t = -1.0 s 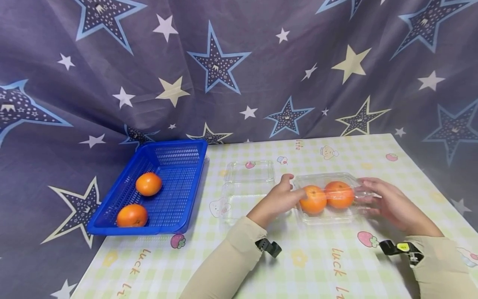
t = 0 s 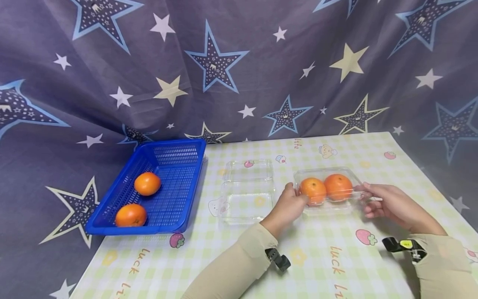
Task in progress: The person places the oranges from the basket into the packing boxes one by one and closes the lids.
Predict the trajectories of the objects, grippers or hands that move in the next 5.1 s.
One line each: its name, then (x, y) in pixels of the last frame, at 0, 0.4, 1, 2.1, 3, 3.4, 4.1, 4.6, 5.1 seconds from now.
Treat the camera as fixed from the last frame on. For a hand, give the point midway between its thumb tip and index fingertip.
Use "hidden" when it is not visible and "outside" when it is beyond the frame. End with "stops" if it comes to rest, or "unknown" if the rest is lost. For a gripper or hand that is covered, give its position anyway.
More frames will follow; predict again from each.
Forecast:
left hand: (293, 189) (301, 198) (301, 199) (304, 206) stops
right hand: (351, 186) (351, 192) (356, 201) stops

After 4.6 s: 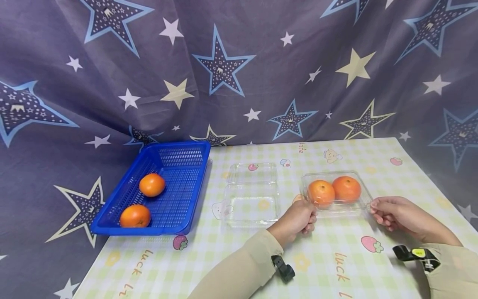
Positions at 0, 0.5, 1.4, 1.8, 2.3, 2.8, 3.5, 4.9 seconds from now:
left hand: (309, 212) (309, 211) (279, 197) (254, 189) (234, 191) (226, 196) (232, 198) (235, 195)
right hand: (363, 208) (363, 207) (356, 178) (326, 178) (295, 187) (279, 198) (274, 205) (279, 209)

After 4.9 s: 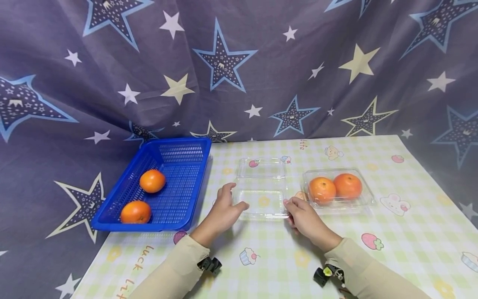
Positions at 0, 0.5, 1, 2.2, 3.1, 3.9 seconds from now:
left hand: (236, 192) (233, 189) (221, 182) (176, 153) (155, 157) (151, 172)

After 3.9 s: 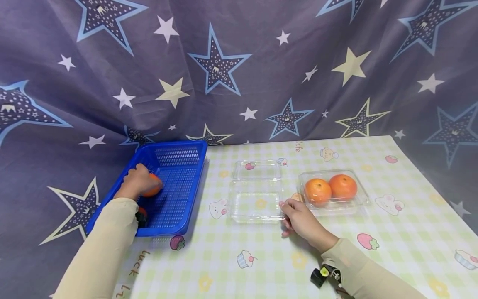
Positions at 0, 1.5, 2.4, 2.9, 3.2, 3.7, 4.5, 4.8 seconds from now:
orange: (150, 185) (158, 187) (160, 173) (168, 167) (171, 167) (178, 166) (204, 166) (216, 164)
left hand: (146, 176) (155, 187) (160, 171) (167, 167) (170, 165) (177, 163) (202, 163) (214, 164)

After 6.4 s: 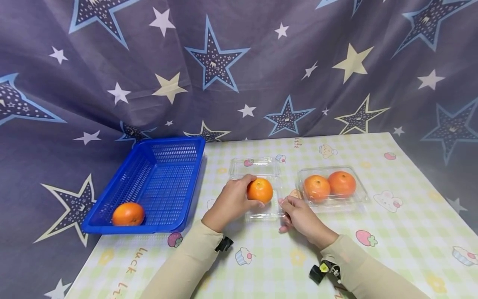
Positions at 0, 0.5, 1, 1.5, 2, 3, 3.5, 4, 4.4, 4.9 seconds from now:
left hand: (255, 191) (260, 195) (262, 196) (260, 195) (259, 195) (256, 191) (254, 185) (243, 180) (232, 178) (216, 176)

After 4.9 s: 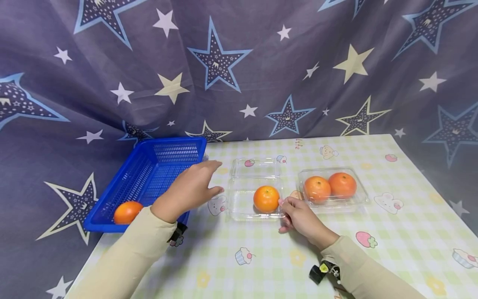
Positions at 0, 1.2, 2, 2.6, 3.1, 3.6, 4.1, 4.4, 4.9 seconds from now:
orange: (128, 213) (128, 213) (128, 213) (128, 213) (130, 215) (129, 215) (129, 215) (129, 212) (132, 197)
left hand: (217, 176) (174, 178) (154, 186) (144, 199) (138, 204) (138, 208) (136, 210) (135, 206) (138, 190)

